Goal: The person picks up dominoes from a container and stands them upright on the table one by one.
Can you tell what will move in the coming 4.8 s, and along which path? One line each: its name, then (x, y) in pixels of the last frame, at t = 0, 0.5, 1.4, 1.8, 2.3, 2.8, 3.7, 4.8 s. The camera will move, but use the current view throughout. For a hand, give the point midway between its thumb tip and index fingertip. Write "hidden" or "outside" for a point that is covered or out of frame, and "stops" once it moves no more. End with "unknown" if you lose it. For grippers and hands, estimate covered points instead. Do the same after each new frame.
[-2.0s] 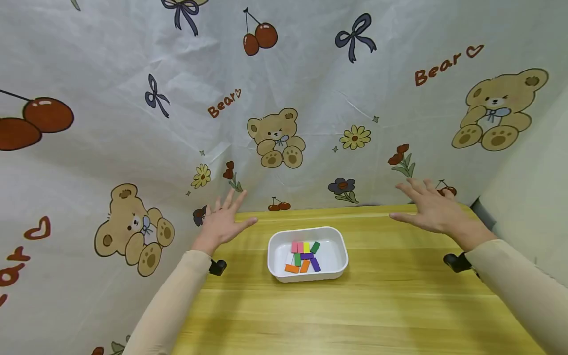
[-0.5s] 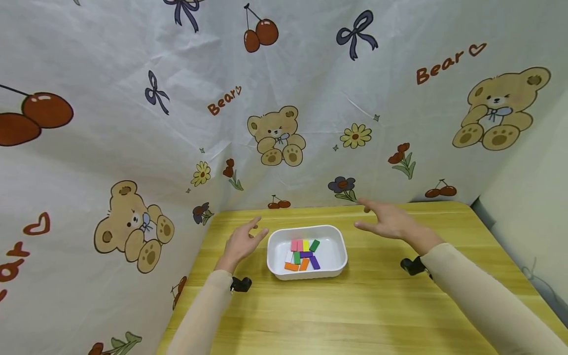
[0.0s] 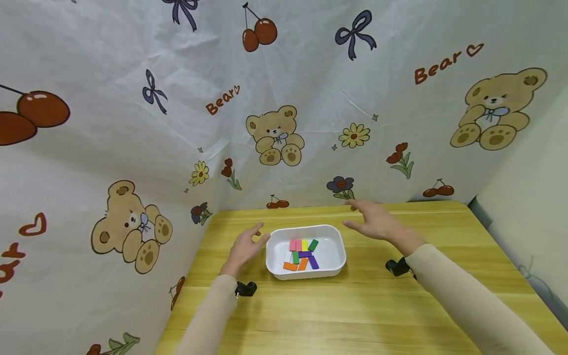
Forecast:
left hand: (269, 229) (274, 237) stops
right hand: (349, 213) (336, 221) (326, 232) (324, 238) (320, 244) (316, 246) (314, 261) (315, 263)

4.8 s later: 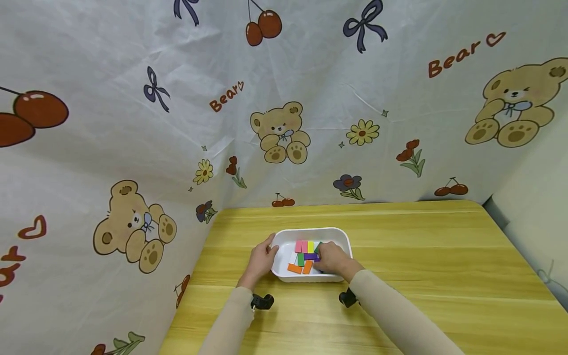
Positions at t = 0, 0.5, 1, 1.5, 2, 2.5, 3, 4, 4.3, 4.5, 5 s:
purple domino: hidden (320, 256) (319, 253) (319, 247) (325, 238) (338, 229) (350, 227) (361, 240) stops
right hand: (321, 264) (323, 263) (320, 255) (321, 249) (328, 242) (340, 233) (352, 230) (364, 243) stops

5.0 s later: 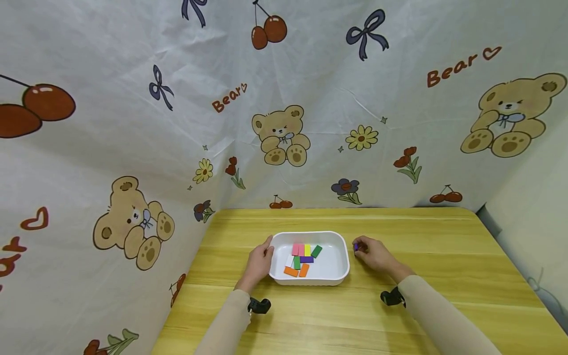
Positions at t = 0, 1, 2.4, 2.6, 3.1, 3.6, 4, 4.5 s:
right hand: (359, 250) (354, 242) (324, 244) (322, 244) (318, 245) (315, 248) (315, 252) (318, 253)

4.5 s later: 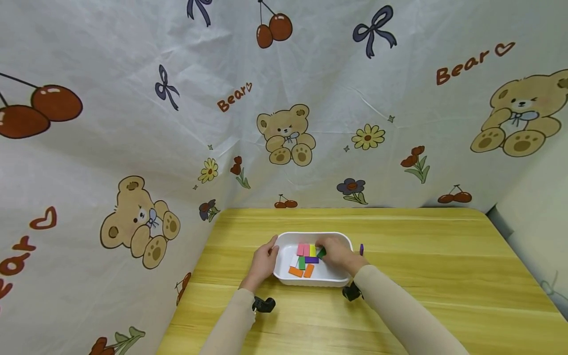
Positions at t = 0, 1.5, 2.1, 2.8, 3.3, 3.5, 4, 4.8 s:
green domino: (321, 252) (322, 252) (320, 249) (321, 246) (323, 245) (325, 245) (329, 244) (339, 238)
right hand: (323, 254) (323, 257) (320, 253) (322, 249) (324, 248) (326, 249) (330, 248) (342, 241)

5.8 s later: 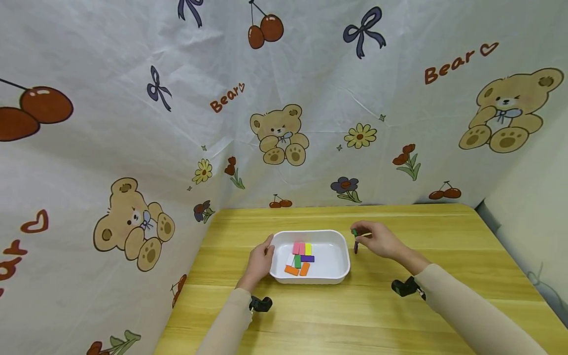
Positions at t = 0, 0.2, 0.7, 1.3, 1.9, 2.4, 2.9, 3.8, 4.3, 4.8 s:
green domino: (354, 233) (357, 233) (362, 235) (362, 242) stops
right hand: (358, 235) (361, 236) (366, 237) (367, 242) (366, 245) (366, 245) (366, 245) (365, 243) (355, 245) (344, 246)

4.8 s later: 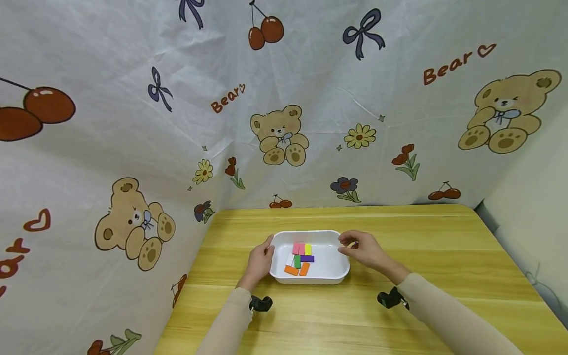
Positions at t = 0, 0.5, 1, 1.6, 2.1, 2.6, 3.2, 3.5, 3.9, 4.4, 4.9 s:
right hand: (343, 246) (334, 250) (324, 253) (314, 255) (309, 260) (305, 267) (306, 271) (308, 273) (307, 275) (307, 274) (307, 266)

